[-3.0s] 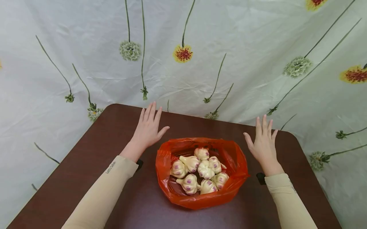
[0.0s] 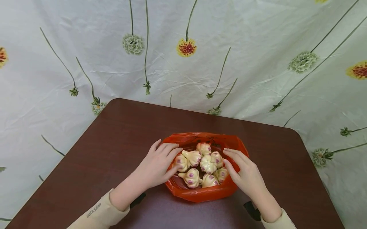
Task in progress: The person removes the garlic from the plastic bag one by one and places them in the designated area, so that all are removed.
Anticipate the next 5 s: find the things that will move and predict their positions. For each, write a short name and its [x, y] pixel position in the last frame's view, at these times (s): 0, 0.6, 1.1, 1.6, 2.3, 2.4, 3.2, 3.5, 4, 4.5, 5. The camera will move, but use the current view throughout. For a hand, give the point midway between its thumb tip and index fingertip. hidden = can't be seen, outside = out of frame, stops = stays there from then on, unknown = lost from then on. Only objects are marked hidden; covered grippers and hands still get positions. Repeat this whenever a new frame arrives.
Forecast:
left hand: [175, 157] [169, 159] [168, 160] [167, 160] [165, 157] [165, 157] [165, 161] [166, 163] [167, 163] [166, 162] [166, 160]
right hand: [216, 157] [213, 163] [218, 163] [221, 164] [221, 166] [221, 166] [221, 167] [219, 166] [207, 156] [199, 163] [199, 163]

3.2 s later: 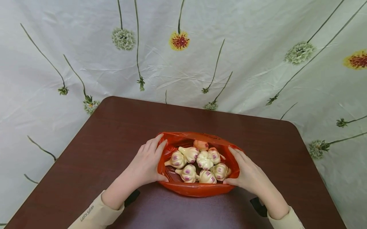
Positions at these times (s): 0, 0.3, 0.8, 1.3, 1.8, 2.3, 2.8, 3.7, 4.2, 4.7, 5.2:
purple-streaked garlic bulb: [205, 160] [205, 160] [205, 160] [205, 160] [204, 160] [206, 159] [218, 151] [262, 140] [252, 151] stops
right hand: [218, 163] [216, 163] [203, 153] [196, 160] [195, 160] [197, 159] [211, 148] [258, 137] [248, 148] [252, 143] [225, 139]

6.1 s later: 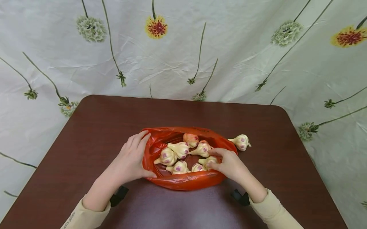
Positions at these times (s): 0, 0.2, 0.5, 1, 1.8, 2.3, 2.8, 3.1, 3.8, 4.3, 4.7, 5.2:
purple-streaked garlic bulb: [210, 163] [211, 163] [212, 164] [213, 160] [252, 147] [247, 165] [240, 165] [237, 167] stops
right hand: [200, 157] [202, 159] [202, 162] [204, 158] [246, 144] [239, 160] [239, 158] [238, 159] [235, 146] [197, 144] [192, 145] [193, 148]

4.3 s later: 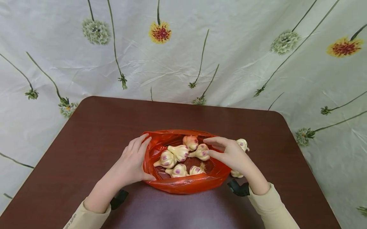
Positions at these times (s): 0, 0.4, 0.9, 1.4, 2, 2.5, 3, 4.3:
purple-streaked garlic bulb: [202, 152] [202, 152] [203, 152] [203, 153] [203, 147] [242, 134] [261, 158] [253, 167]
right hand: [198, 147] [193, 148] [193, 151] [194, 151] [197, 143] [235, 131] [255, 155] [241, 148]

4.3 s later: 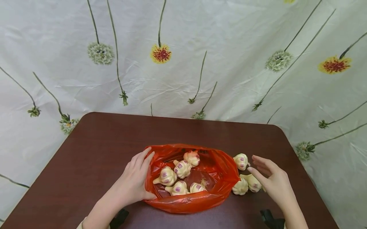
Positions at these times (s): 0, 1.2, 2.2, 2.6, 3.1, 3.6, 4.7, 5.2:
purple-streaked garlic bulb: [192, 158] [192, 157] [194, 160] [194, 159] [211, 151] [253, 149] [256, 168] [256, 167]
right hand: [241, 162] [184, 156] [186, 159] [186, 158] [203, 151] [245, 147] [249, 166] [246, 159]

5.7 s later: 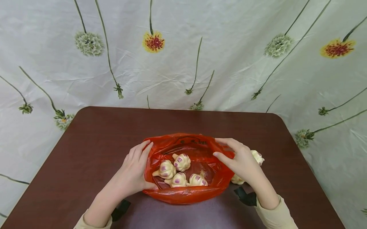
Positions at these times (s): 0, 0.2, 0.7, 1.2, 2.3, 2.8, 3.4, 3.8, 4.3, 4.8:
purple-streaked garlic bulb: [198, 181] [198, 181] [198, 181] [196, 181] [202, 164] [237, 152] [257, 173] [247, 188] [241, 186] [240, 187]
right hand: [207, 148] [193, 152] [186, 166] [188, 181] [192, 163] [227, 150] [248, 169] [238, 185] [232, 182] [236, 177]

